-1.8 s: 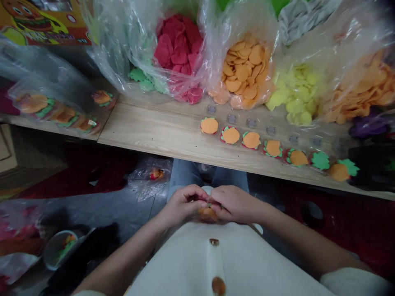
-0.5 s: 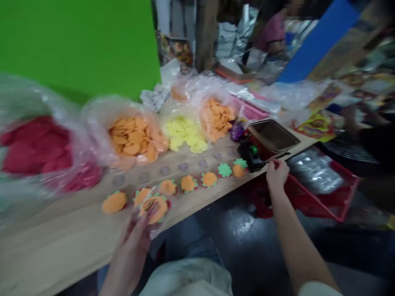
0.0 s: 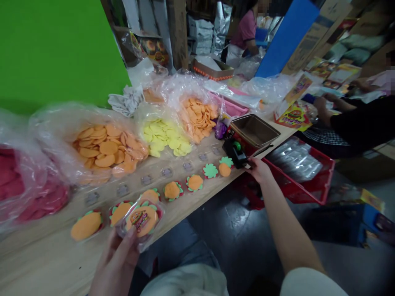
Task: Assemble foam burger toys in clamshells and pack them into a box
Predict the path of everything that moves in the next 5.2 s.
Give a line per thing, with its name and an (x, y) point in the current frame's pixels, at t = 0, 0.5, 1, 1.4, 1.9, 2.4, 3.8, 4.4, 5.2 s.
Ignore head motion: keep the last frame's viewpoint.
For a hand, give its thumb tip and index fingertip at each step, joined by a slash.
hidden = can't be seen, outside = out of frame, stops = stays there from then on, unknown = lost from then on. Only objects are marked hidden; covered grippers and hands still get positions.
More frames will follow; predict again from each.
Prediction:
foam burger in clear clamshell: (141, 220) (109, 232) (57, 270) (18, 295) outside outside outside stops
foam burger in clear clamshell: (86, 225) (86, 225) (86, 225) (86, 225) (86, 225) (86, 225) (39, 290) outside outside
left hand: (137, 227)/(137, 216) (86, 251)/(91, 237) outside/(20, 290) outside outside outside outside outside outside
right hand: (250, 157)/(248, 160) (239, 171)/(231, 170) (70, 293)/(86, 238) (70, 291)/(76, 259) outside outside outside outside outside

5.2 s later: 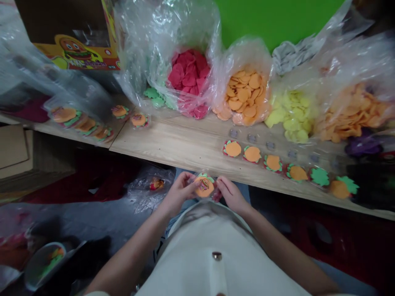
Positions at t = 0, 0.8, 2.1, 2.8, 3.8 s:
foam burger in clear clamshell: (204, 187) (219, 163) (220, 222) (220, 226) (223, 226)
left hand: (200, 183)/(196, 181) (213, 168)/(207, 165) (214, 214)/(217, 212) (223, 221)/(220, 218) (232, 215)/(232, 220)
right hand: (217, 182)/(217, 189) (230, 172)/(225, 177) (233, 220)/(234, 227) (224, 224)/(226, 223) (232, 222)/(232, 226)

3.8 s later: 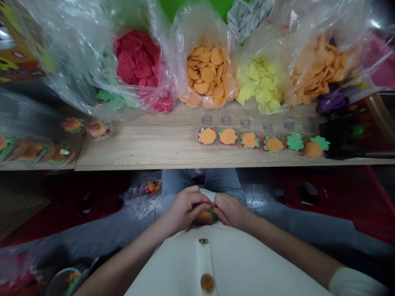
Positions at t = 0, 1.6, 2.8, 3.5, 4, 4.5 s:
foam burger in clear clamshell: (206, 215) hidden (173, 139) (154, 140) (132, 124) (134, 124)
foam burger in clear clamshell: (207, 136) (207, 136) (207, 136) (207, 136) (207, 136) (192, 142)

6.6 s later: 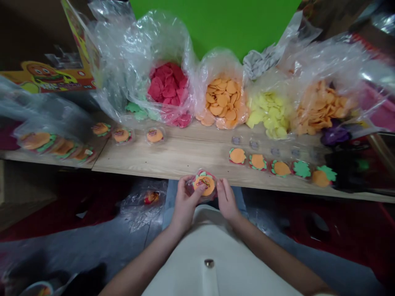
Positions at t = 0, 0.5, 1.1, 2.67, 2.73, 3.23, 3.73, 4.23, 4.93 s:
foam burger in clear clamshell: (204, 184) (203, 180) (202, 180) (214, 223) (215, 218) (232, 168) (262, 159) (268, 169) (266, 181)
left hand: (204, 186)/(195, 179) (204, 175)/(202, 167) (202, 177)/(196, 170) (215, 212)/(217, 214) (213, 205)/(217, 203) (230, 168)/(226, 160) (269, 161)/(256, 155) (270, 181)/(257, 159) (266, 182)/(261, 167)
right hand: (218, 182)/(215, 188) (214, 172)/(214, 180) (217, 182)/(214, 185) (221, 221)/(224, 227) (222, 211)/(227, 217) (232, 182)/(227, 186) (264, 175)/(253, 181) (279, 172)/(270, 162) (287, 179)/(284, 168)

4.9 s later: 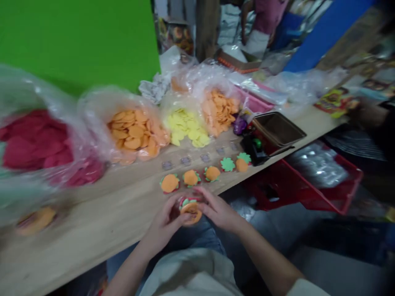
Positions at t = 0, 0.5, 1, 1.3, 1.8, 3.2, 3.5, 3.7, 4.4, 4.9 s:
foam burger in clear clamshell: (191, 210) (130, 210) (133, 203) (133, 202) (121, 212) hidden outside stops
foam burger in clear clamshell: (170, 183) (170, 183) (170, 183) (170, 183) (170, 183) (170, 183) (170, 183) (170, 183) (146, 210) (148, 217)
left hand: (187, 214)/(185, 195) (133, 209)/(131, 204) (128, 206)/(131, 196) (97, 225)/(101, 211) (61, 254)/(68, 234) unknown
right hand: (209, 195)/(206, 182) (268, 151)/(271, 153) (257, 167)/(256, 168) (146, 223)/(151, 194) (107, 242)/(121, 209) (104, 294)/(101, 294) (175, 173)/(176, 173) (170, 155)/(169, 154) (161, 229)/(142, 226) (151, 207)/(153, 202)

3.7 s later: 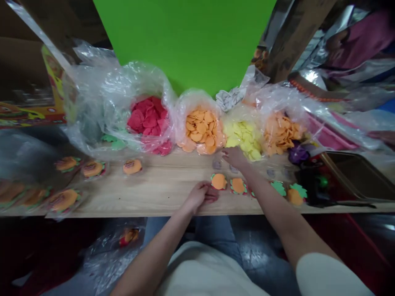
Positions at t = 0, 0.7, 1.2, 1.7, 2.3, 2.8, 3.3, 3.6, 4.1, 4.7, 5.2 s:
foam burger in clear clamshell: (218, 182) (197, 194) (198, 200) (191, 270) (187, 261) (186, 219) (190, 209) (186, 230) (192, 263) (198, 266) (198, 271)
left hand: (210, 187)/(211, 186) (185, 190)/(187, 193) (187, 198)/(187, 200) (184, 252)/(191, 254) (184, 273)/(184, 254) (183, 221)/(177, 211) (188, 215)/(177, 205) (183, 232)/(178, 220) (183, 258)/(183, 249) (190, 247)/(190, 242) (191, 250)/(194, 250)
right hand: (226, 156)/(224, 155) (206, 215)/(194, 205) (205, 193)/(205, 190) (202, 252)/(203, 258) (194, 246)/(198, 254) (199, 219)/(196, 225) (202, 215)/(198, 221) (202, 228)/(204, 236) (206, 253)/(206, 261) (198, 241)/(203, 251) (200, 250)/(207, 257)

